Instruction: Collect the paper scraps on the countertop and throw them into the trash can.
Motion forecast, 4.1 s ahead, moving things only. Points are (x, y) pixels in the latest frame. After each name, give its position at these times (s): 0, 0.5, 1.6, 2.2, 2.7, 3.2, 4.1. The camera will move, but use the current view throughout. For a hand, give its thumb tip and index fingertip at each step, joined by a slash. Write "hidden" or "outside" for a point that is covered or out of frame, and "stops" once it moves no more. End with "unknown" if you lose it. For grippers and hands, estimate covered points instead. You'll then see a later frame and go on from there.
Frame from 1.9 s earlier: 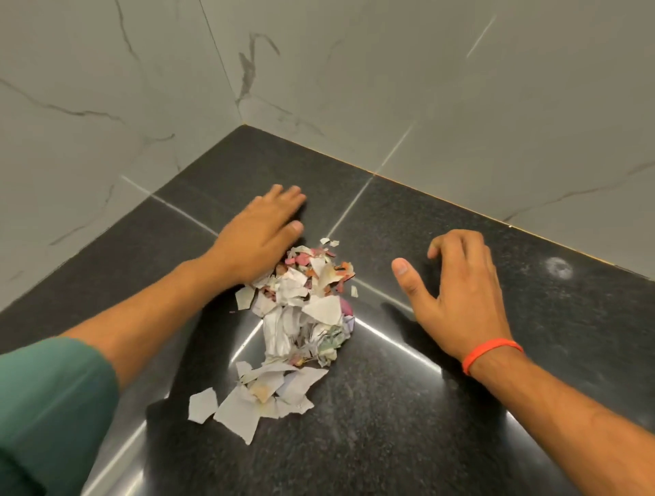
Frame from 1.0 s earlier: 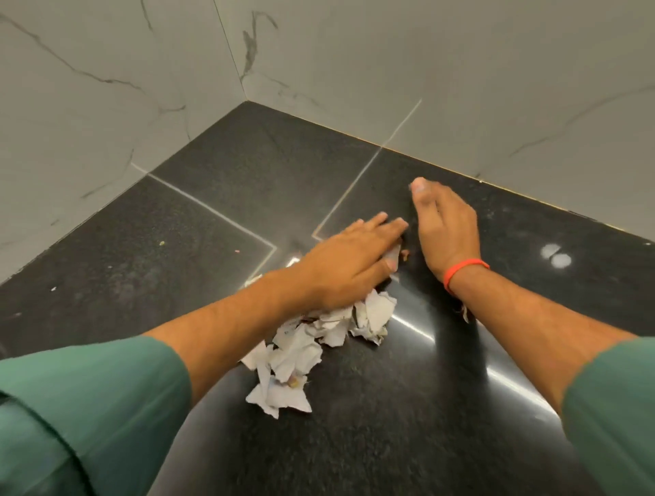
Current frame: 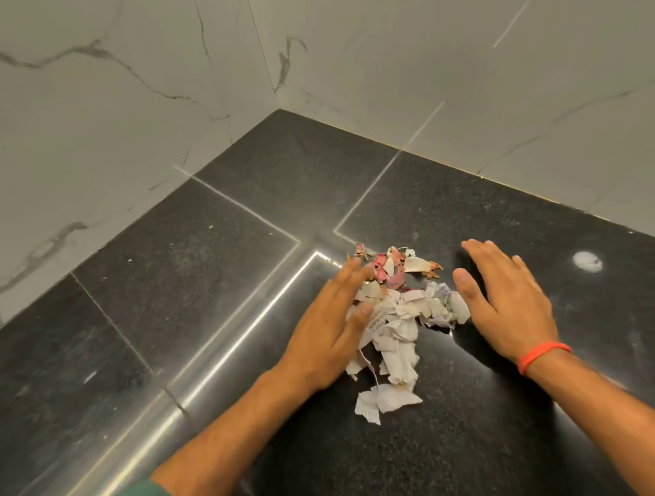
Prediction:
pile of torn paper scraps: (397, 322) (404, 336) (423, 383) (438, 439) (431, 449) (443, 471) (459, 409)
left hand: (370, 302)/(373, 265) (416, 285)/(428, 254) (428, 343)/(430, 301) (436, 382)/(427, 327) outside/(364, 425) outside/(401, 434) (439, 401)/(425, 358)
right hand: (462, 270)/(465, 245) (471, 265)/(466, 243) (454, 331)/(435, 295) (458, 383)/(429, 338) (444, 378)/(409, 346) (442, 421)/(402, 379) (469, 391)/(446, 360)

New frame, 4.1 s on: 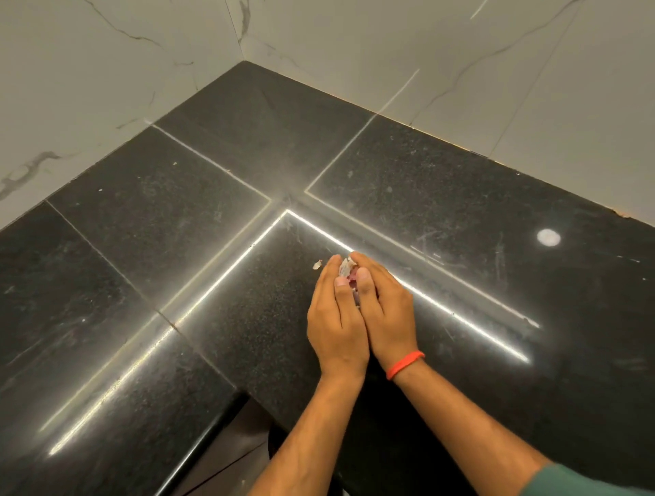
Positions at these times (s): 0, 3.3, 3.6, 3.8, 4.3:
pile of torn paper scraps: (350, 281) hidden hidden hidden (300, 433)
small bunch of white and pink scraps: hidden (356, 271) (356, 271) (356, 271) (372, 265)

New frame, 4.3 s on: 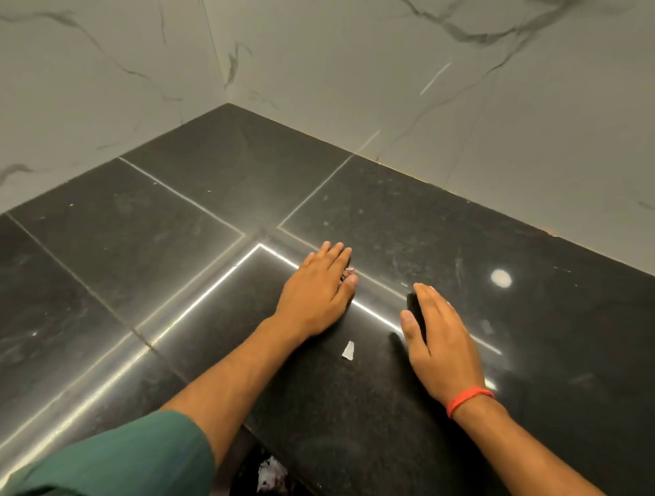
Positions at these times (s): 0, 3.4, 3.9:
small bunch of white and pink scraps: (347, 274) hidden (289, 473)

